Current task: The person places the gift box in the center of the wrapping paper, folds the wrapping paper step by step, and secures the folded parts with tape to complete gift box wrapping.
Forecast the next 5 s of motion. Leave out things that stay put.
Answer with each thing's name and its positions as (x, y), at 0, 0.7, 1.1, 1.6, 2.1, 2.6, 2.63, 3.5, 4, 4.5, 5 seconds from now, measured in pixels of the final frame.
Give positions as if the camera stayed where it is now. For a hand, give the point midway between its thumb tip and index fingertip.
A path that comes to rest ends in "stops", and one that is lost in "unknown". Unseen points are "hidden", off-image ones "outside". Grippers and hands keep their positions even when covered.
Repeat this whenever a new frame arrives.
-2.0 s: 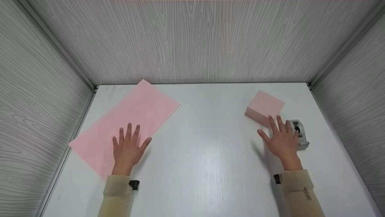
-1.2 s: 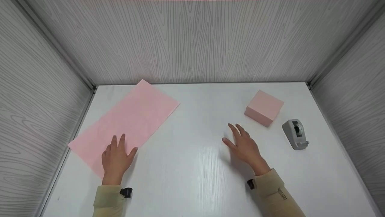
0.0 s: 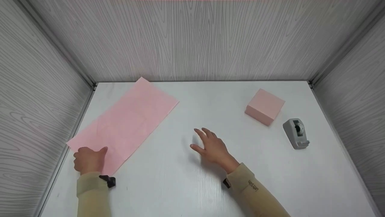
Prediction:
pink wrapping paper: (124, 125) (123, 125) (123, 125) (134, 130) (142, 133) (143, 134) (143, 134) (150, 133) (165, 131) (183, 131) (193, 138)
left hand: (95, 148) (95, 148) (94, 151) (97, 149) (102, 150) (103, 149) (103, 148) (104, 150) (111, 138) (130, 131) (141, 137)
right hand: (191, 135) (185, 133) (183, 133) (186, 130) (196, 127) (194, 124) (194, 124) (202, 126) (217, 126) (238, 136) (246, 145)

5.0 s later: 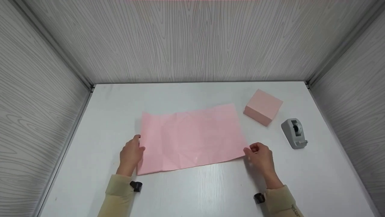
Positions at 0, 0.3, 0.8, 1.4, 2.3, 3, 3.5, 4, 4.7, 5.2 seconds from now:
pink wrapping paper: (192, 139) (192, 139) (193, 138) (198, 146) (202, 151) stops
pink gift box: (263, 107) (263, 107) (263, 107) (263, 107) (263, 107) (263, 107) (263, 107) (263, 107) (244, 102) (226, 102)
left hand: (140, 138) (138, 140) (138, 138) (142, 141) (145, 145) (146, 139) (162, 127) (175, 122) (188, 119) (191, 117)
right hand: (245, 145) (244, 142) (241, 132) (249, 142) (254, 150) (257, 137) (275, 113) (270, 108) (249, 104) (234, 101)

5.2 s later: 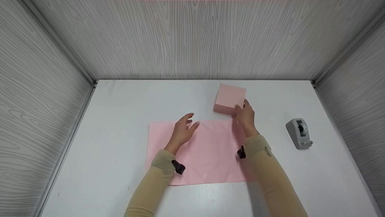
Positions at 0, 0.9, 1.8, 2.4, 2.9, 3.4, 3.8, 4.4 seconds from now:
pink gift box: (230, 100) (213, 104) (208, 104) (210, 122) (207, 136) (204, 140) (204, 140) (205, 133)
left hand: (194, 115) (199, 110) (191, 110) (192, 129) (190, 140) (185, 143) (174, 151) (175, 148)
right hand: (238, 99) (222, 100) (219, 104) (219, 124) (217, 136) (217, 139) (231, 148) (234, 144)

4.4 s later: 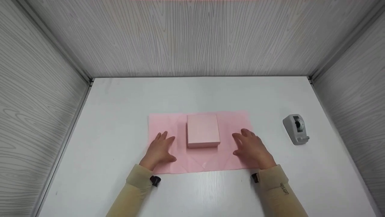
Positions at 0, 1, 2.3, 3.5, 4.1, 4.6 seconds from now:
left hand: (173, 145) (177, 127) (188, 129) stops
right hand: (232, 140) (223, 125) (215, 128) stops

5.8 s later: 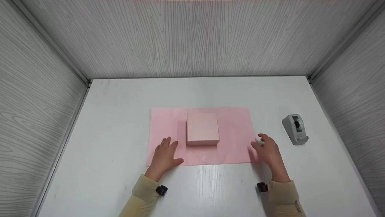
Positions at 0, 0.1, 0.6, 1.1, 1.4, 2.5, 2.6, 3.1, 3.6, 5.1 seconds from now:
pink wrapping paper: (201, 136) (201, 136) (202, 135) (203, 134) (204, 133) (198, 133) (198, 133) (195, 132) stops
right hand: (252, 135) (253, 138) (254, 139) (258, 139) (258, 138) (219, 135) (216, 135) (207, 136) (207, 133) (210, 121)

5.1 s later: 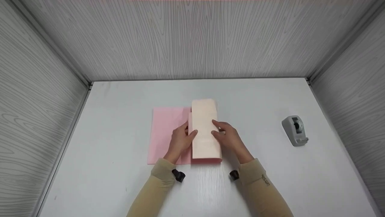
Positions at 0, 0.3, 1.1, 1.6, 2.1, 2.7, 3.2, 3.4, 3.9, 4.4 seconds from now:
left hand: (192, 122) (192, 122) (194, 122) (176, 127) (147, 132) (147, 137) (149, 135) (150, 135) (151, 133) (153, 131)

